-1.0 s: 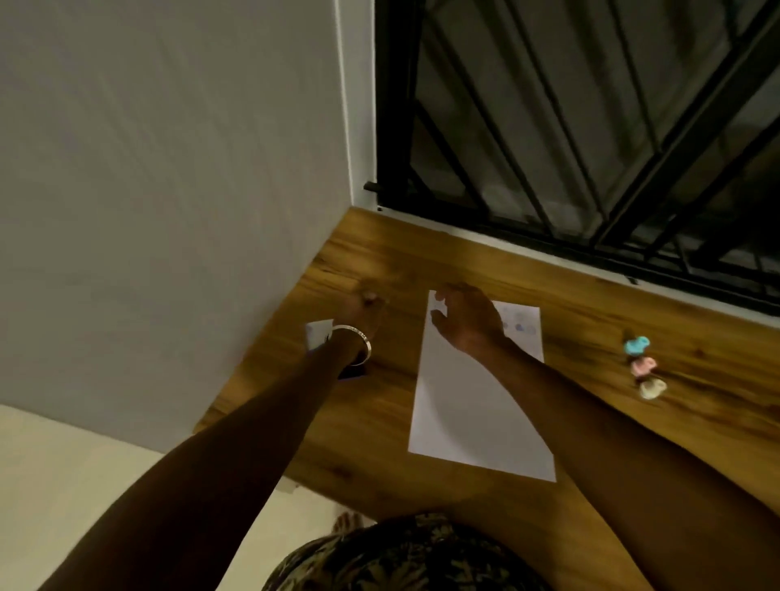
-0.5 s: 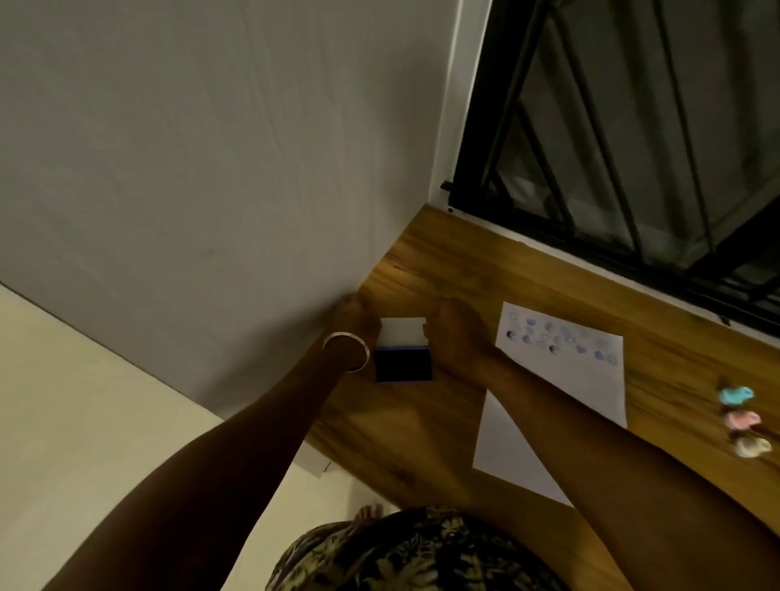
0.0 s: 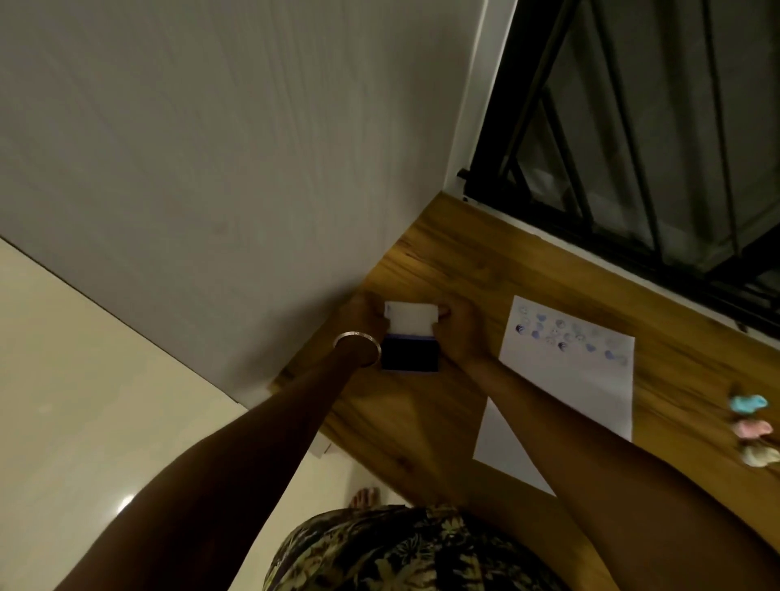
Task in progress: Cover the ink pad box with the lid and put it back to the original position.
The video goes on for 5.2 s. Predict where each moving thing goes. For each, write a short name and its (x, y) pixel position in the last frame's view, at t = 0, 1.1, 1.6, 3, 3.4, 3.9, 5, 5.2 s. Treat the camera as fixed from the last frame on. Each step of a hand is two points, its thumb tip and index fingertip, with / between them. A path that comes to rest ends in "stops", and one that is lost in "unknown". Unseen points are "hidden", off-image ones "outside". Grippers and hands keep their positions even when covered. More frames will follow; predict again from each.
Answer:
ink pad box with white lid: (411, 338) (413, 359) (413, 360) (412, 361) (414, 364) (414, 364) (537, 371) (581, 387)
left hand: (384, 317)/(381, 310) (402, 381)/(394, 344) (400, 379)/(392, 339) (401, 383)/(380, 341) (401, 382)/(386, 344) (404, 381)/(385, 343) (518, 386)/(524, 337) (568, 401)/(578, 353)
right hand: (447, 327)/(429, 318) (436, 378)/(431, 356) (426, 375)/(422, 339) (428, 381)/(434, 335) (430, 384)/(432, 343) (429, 386)/(438, 330) (548, 401)/(560, 360) (595, 418)/(612, 380)

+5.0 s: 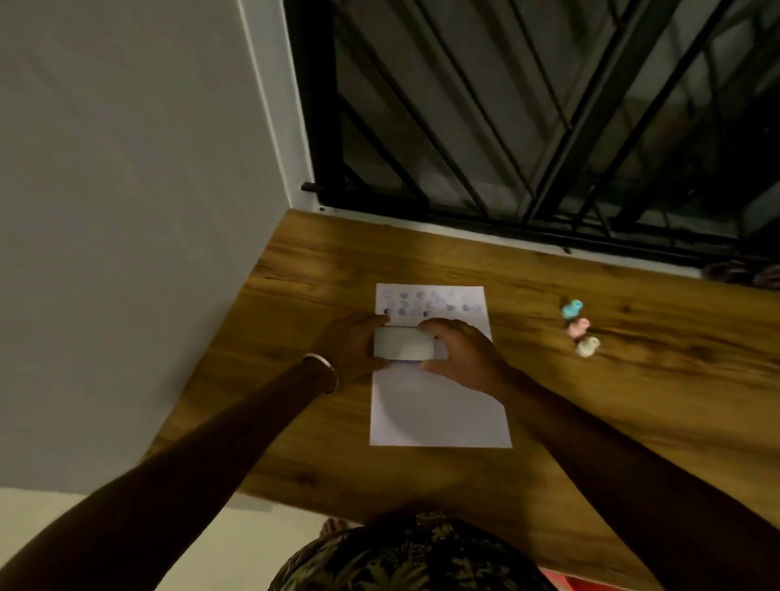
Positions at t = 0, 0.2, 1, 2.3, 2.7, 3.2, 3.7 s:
ink pad box with white lid: (405, 344) (444, 343) (538, 348) (555, 328) stops
left hand: (390, 362)/(385, 317) (434, 360)/(433, 315) (526, 357)/(539, 330) (521, 320)/(525, 298) (426, 324)/(413, 298) (421, 371)/(391, 321) (412, 369)/(390, 318)
right hand: (419, 367)/(420, 327) (460, 365)/(465, 328) (551, 375)/(567, 346) (543, 357)/(547, 343) (485, 357)/(492, 337) (454, 370)/(479, 340) (448, 371)/(477, 344)

